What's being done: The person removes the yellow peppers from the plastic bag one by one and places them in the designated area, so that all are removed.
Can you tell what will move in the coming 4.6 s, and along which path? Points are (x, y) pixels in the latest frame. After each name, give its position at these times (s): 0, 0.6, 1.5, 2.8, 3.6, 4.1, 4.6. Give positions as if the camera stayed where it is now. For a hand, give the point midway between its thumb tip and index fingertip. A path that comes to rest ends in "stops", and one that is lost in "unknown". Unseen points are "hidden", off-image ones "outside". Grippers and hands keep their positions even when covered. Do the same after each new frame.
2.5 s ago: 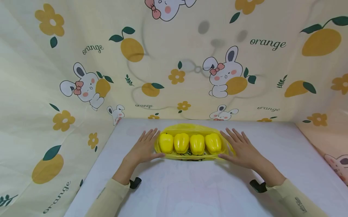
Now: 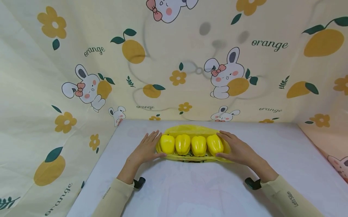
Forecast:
yellow bell pepper: (215, 145) (217, 143) (231, 135) (240, 135) stops
right hand: (220, 145) (222, 144) (236, 137) (245, 136) (242, 137) stops

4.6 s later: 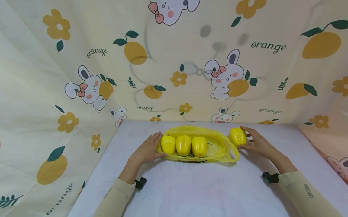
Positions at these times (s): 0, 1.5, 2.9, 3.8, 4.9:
right hand: (241, 137) (234, 136) (213, 143) (207, 146) (204, 145)

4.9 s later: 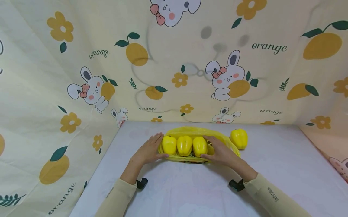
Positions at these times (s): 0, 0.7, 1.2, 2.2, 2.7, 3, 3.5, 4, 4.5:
yellow bell pepper: (200, 146) (203, 143) (208, 140) (224, 134) (231, 132) (236, 131) (243, 130) (249, 130) (255, 131)
right hand: (205, 146) (208, 142) (214, 140) (230, 135) (237, 133) (242, 133) (249, 131) (255, 131) (261, 132)

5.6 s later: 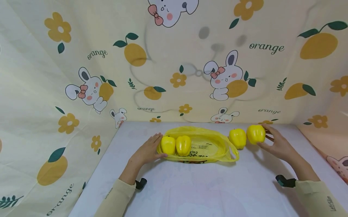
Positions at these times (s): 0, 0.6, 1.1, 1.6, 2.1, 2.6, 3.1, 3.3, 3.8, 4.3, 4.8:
right hand: (260, 134) (260, 136) (259, 137) (259, 137) (257, 135) (248, 134) (235, 135) (230, 135) (218, 139) (207, 142) (197, 144)

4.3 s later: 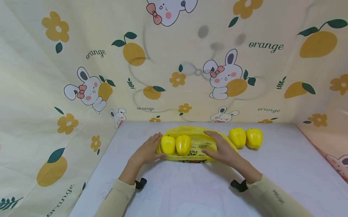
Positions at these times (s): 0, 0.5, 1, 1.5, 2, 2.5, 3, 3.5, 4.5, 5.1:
yellow bell pepper: (183, 145) (183, 145) (183, 145) (183, 145) (183, 145) (183, 145) (185, 143) (192, 142) (214, 139) (228, 138)
right hand: (206, 141) (197, 143) (191, 144) (188, 144) (188, 143) (188, 144) (191, 143) (197, 141) (219, 140) (233, 139)

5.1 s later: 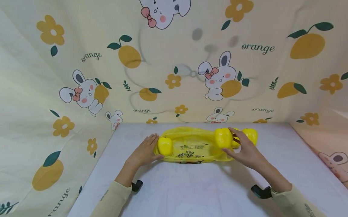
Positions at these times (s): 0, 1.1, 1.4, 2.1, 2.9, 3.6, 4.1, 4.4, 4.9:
yellow bell pepper: (223, 138) (244, 137) (249, 136) (261, 131) (269, 132) (268, 137) stops
right hand: (229, 139) (249, 137) (254, 136) (265, 131) (273, 131) (273, 136) stops

